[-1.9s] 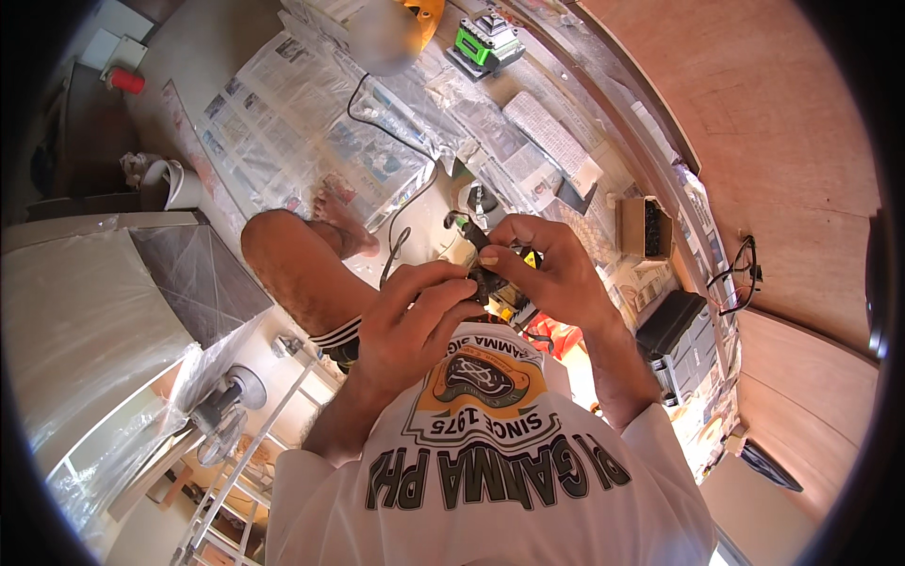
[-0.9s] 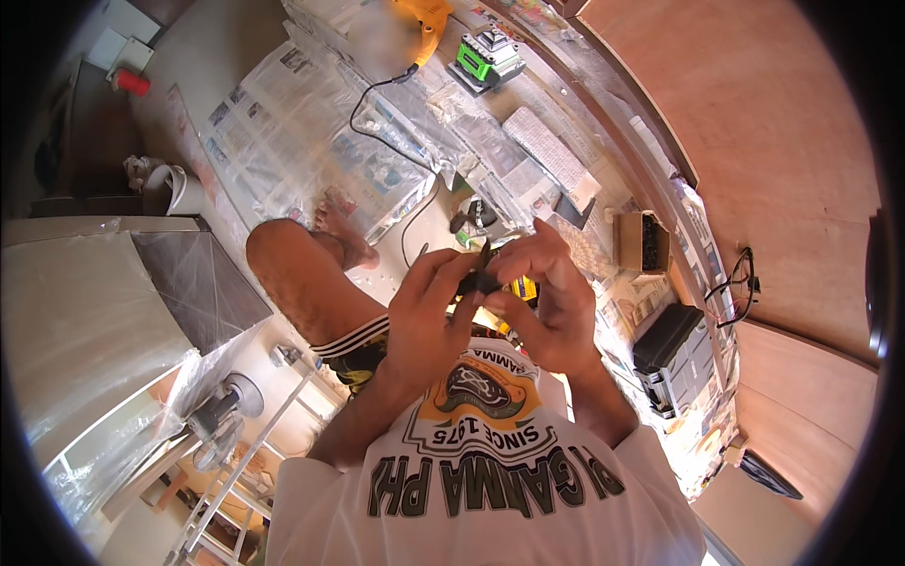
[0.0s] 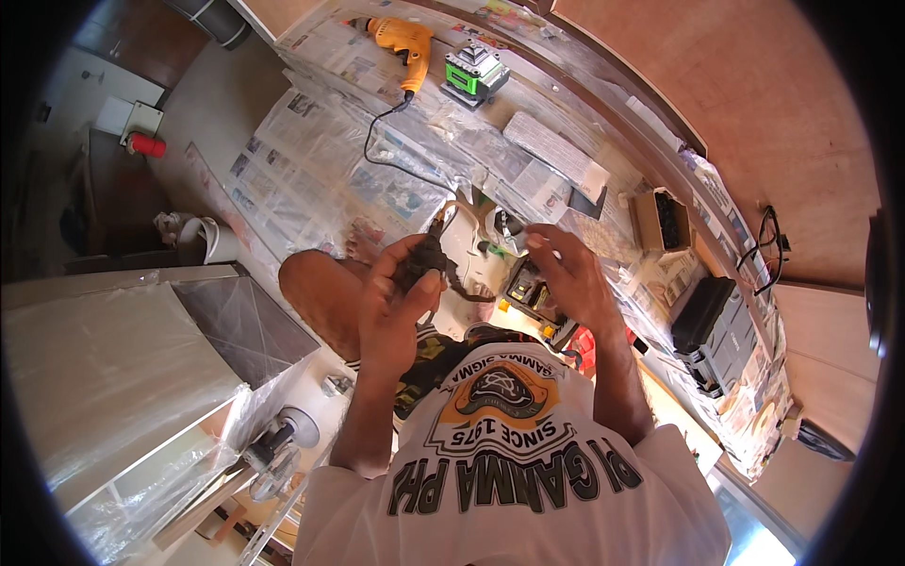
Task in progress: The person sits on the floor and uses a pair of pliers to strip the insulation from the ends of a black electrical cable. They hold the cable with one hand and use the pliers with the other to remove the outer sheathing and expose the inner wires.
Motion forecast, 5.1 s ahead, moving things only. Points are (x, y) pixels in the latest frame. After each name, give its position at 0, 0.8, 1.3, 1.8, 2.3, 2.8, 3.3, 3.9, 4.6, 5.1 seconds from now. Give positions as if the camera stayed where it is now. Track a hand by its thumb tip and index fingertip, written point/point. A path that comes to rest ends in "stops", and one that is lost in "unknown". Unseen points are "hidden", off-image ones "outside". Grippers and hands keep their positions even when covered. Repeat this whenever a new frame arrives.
black electrical cable with wrapped splice: (421, 262) (465, 300) (473, 306) (483, 278) (486, 275) (495, 286) (499, 288) (503, 306) (507, 306) (439, 260)
black rubber wrapping strip: (464, 290) (494, 303) (508, 306) (509, 270) (492, 269) (477, 268) (464, 255) (481, 267) (469, 225) (495, 274)
left hand: (439, 281)/(428, 242) (453, 280)/(477, 284) (465, 281)/(488, 290) (478, 278)/(485, 255) (483, 298)/(472, 267) (495, 314)/(495, 291) (505, 310)/(494, 274) (505, 327)/(506, 305) (512, 327)/(511, 301) (422, 272)/(437, 250)
right hand: (525, 246)/(533, 228) (496, 305)/(504, 309) (527, 311)/(538, 311) (498, 272)/(500, 271) (489, 264)/(484, 266) (511, 271)/(515, 273) (477, 259)/(489, 256) (450, 256)/(467, 257) (454, 240)/(476, 237) (507, 324)/(510, 300)

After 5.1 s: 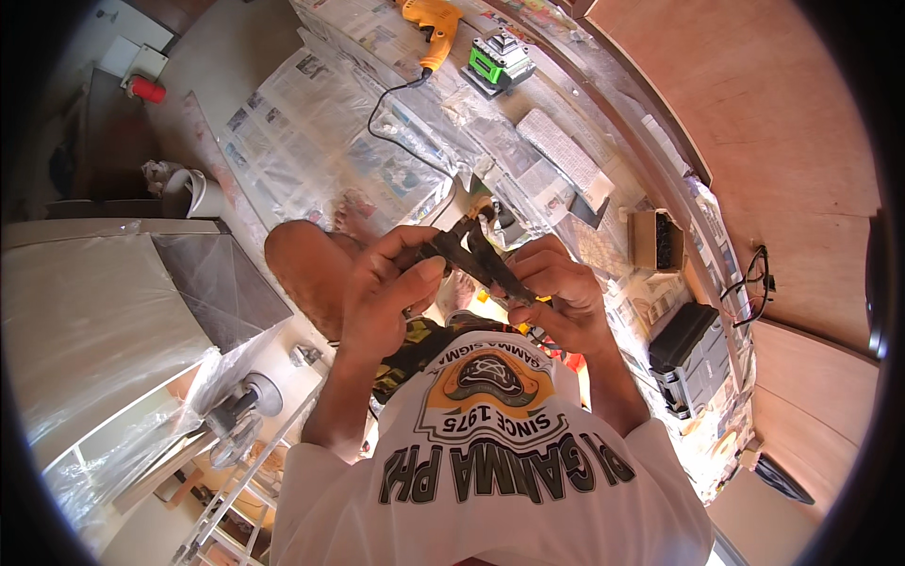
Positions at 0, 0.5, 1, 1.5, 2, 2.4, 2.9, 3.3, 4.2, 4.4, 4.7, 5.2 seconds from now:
black electrical cable with wrapped splice: (441, 249) (401, 237) (427, 251) (435, 260) (438, 260) (444, 264) (473, 268) (468, 256) (429, 250) (436, 279) (439, 283) (473, 308)
black rubber wrapping strip: (498, 272) (475, 283) (448, 284) (462, 272) (468, 279) (478, 274) (497, 261) hidden hidden hidden (485, 311) (509, 302)
left hand: (422, 260)/(440, 238) (406, 234)/(398, 236) (436, 271)/(425, 249) (450, 283)/(444, 244) (445, 271)/(439, 241) (437, 273)/(443, 243) (464, 278)/(480, 253) (448, 251)/(449, 240) (425, 258)/(437, 233) (452, 296)/(442, 246) (458, 301)/(445, 253) (482, 336)/(475, 276)
right hand: (502, 324)/(509, 301) (556, 333)/(543, 290) (459, 286)/(461, 273) (455, 277)/(464, 257) (473, 292)/(483, 297) (495, 277)/(498, 281) (488, 255)/(485, 265) (495, 252)/(482, 242) (518, 286)/(526, 234) (470, 320)/(473, 258) (500, 310)/(497, 296) (525, 283)/(527, 279)

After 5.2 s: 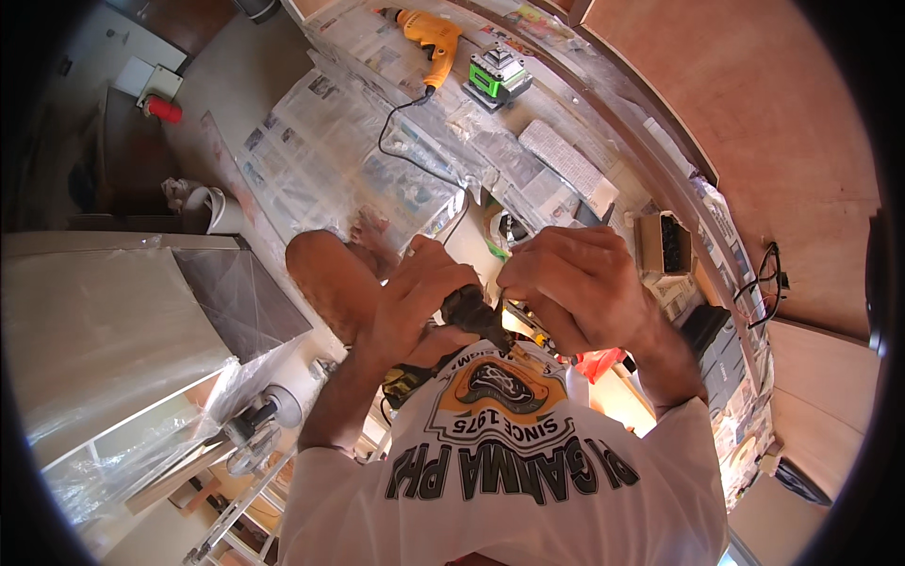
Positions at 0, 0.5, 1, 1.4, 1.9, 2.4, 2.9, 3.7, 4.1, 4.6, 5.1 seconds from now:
black electrical cable with wrapped splice: (471, 310) (486, 294) (476, 263) (469, 277) (476, 277) (483, 277) (484, 283) (492, 294) (461, 246) (463, 242) (466, 252)
black rubber wrapping strip: (501, 301) hidden hidden hidden hidden hidden (517, 268) (520, 248) (493, 265) (495, 253) (507, 246)
left hand: (481, 337)/(473, 279) (495, 314)/(503, 253) (477, 272)/(431, 183) (487, 306)/(487, 257) (481, 301)/(476, 258) (497, 301)/(484, 259) (498, 303)/(488, 260) (500, 308)/(500, 267) (451, 247)/(459, 231) (449, 240)/(454, 231) (462, 252)/(465, 243)
right hand: (517, 283)/(516, 278) (502, 288)/(505, 271) (497, 275)/(499, 258) (499, 275)/(499, 266) (503, 265)/(506, 259) (508, 271)/(523, 261) (537, 255)/(546, 240) (511, 274)/(516, 266) (547, 188)/(546, 178) (479, 263)/(479, 250) (487, 258)/(484, 253)

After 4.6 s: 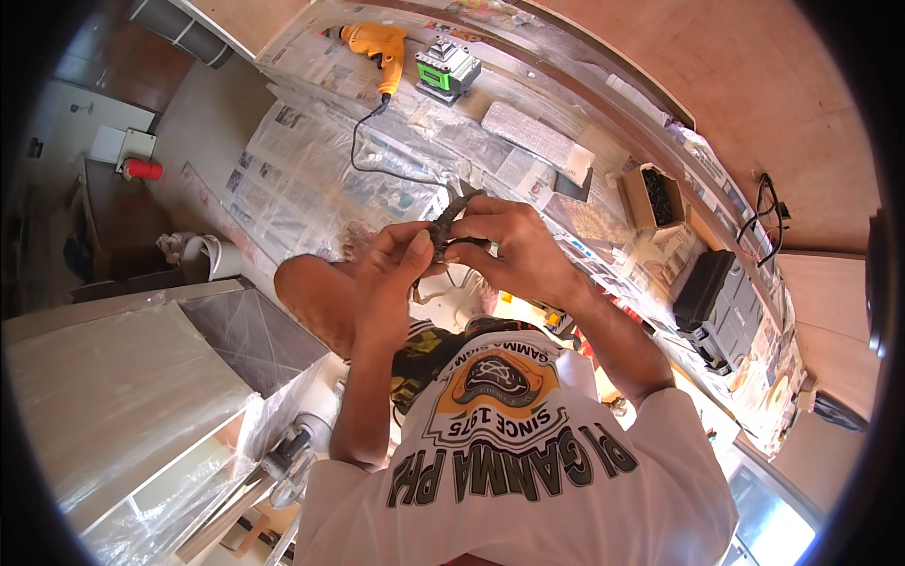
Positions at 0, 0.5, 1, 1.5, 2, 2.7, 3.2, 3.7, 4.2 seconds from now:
black electrical cable with wrapped splice: (437, 238) (442, 246) (470, 252) (461, 244) (447, 248) (465, 264) (461, 256) (452, 232) (447, 231)
black rubber wrapping strip: (470, 242) (482, 232) (489, 239) (480, 239) (473, 243) hidden hidden hidden hidden
left hand: (421, 238)/(427, 229) (436, 247)/(440, 238) (457, 252)/(474, 241) (450, 240)/(466, 229) (426, 245)/(449, 233) (447, 249)/(456, 250) (458, 244)/(455, 248) (446, 233)/(439, 221) (419, 236)/(426, 209)
right hand: (455, 255)/(452, 242) (464, 248)/(459, 244) (473, 240)/(469, 240) (466, 235)/(462, 241) (486, 246)/(485, 252) (496, 277)/(496, 276) (497, 260)/(498, 255) (484, 252)/(483, 239) (471, 261)/(478, 243)

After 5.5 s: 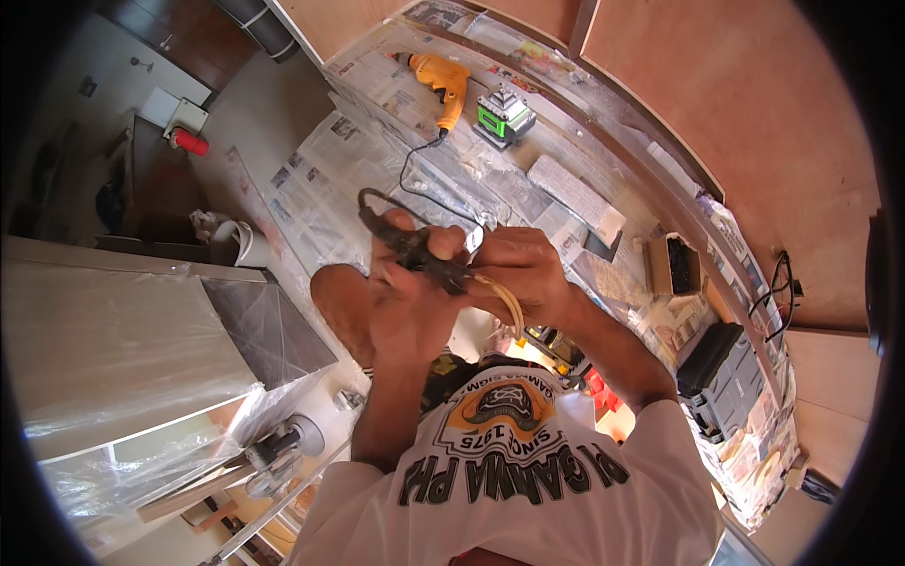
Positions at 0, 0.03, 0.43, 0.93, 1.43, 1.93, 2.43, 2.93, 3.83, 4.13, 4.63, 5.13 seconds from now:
black electrical cable with wrapped splice: (420, 255) (414, 251) (429, 258) (455, 256) (474, 257) (487, 264) (509, 268) (521, 267) (527, 269) (514, 265) (514, 266) (505, 287)
black rubber wrapping strip: hidden hidden (488, 255) (497, 295) (504, 272) (510, 252) (529, 231) hidden hidden (551, 237) (561, 263) (551, 252)
left hand: (388, 281)/(408, 221) (385, 279)/(407, 219) (386, 275)/(433, 225) (433, 243)/(456, 199) (482, 278)/(492, 227) (481, 260)/(505, 248) (501, 275)/(519, 273) (504, 272)/(527, 262) (517, 280)/(540, 265) (501, 277)/(523, 266) (503, 284)/(521, 270) (506, 301)/(519, 270)
right hand: (463, 309)/(466, 285) (468, 310)/(470, 288) (495, 288)/(514, 281) (480, 291)/(496, 289) (497, 277)/(513, 269) (507, 263)/(516, 251) (506, 242)/(516, 237) (546, 273)/(548, 265) (530, 251)/(533, 239) (535, 261)/(530, 245) (538, 270)/(542, 263) (531, 268)/(539, 254)

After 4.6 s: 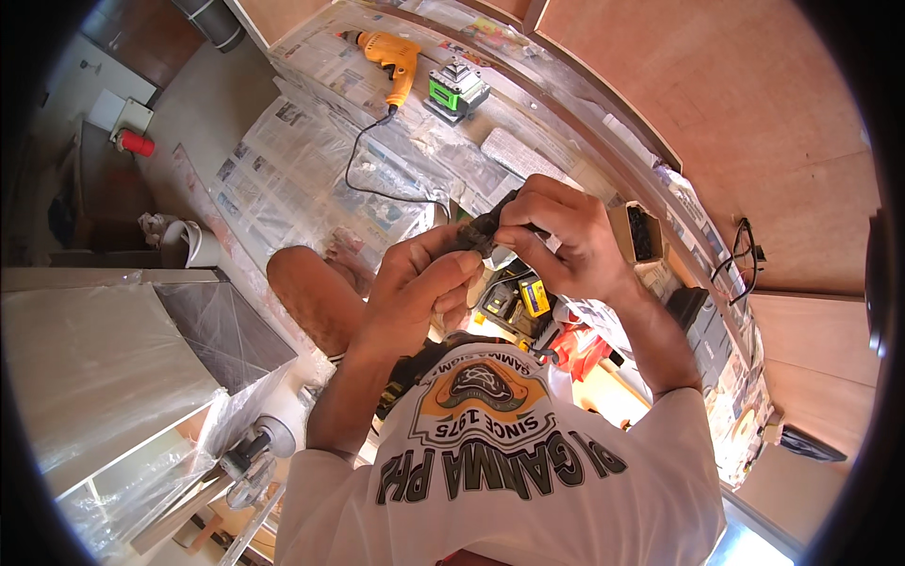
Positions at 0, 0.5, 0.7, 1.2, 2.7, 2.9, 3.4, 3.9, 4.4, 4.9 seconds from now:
black electrical cable with wrapped splice: (478, 236) (469, 260) (474, 261) (479, 265) (452, 255) (455, 263) (471, 279) (476, 279) (437, 245) (442, 249)
black rubber wrapping strip: (529, 229) (518, 218) (506, 225) (481, 241) hidden hidden (472, 254) (467, 259) (463, 262) (459, 266)
left hand: (469, 256)/(485, 240) (472, 274)/(482, 241) (471, 279)/(483, 245) (457, 279)/(464, 252) (459, 275)/(448, 243) (458, 282)/(447, 249) (466, 306)/(458, 255) (463, 294)/(464, 248) (426, 254)/(427, 237) (445, 262)/(436, 236)
right hand: (504, 238)/(509, 231) (497, 236)/(506, 221) (482, 235)/(491, 218) (485, 241)/(492, 241) (500, 252)/(495, 238) (505, 251)/(495, 232) (481, 238)/(483, 228) (478, 261)/(460, 257) (459, 257)/(465, 241) (465, 274)/(464, 285)

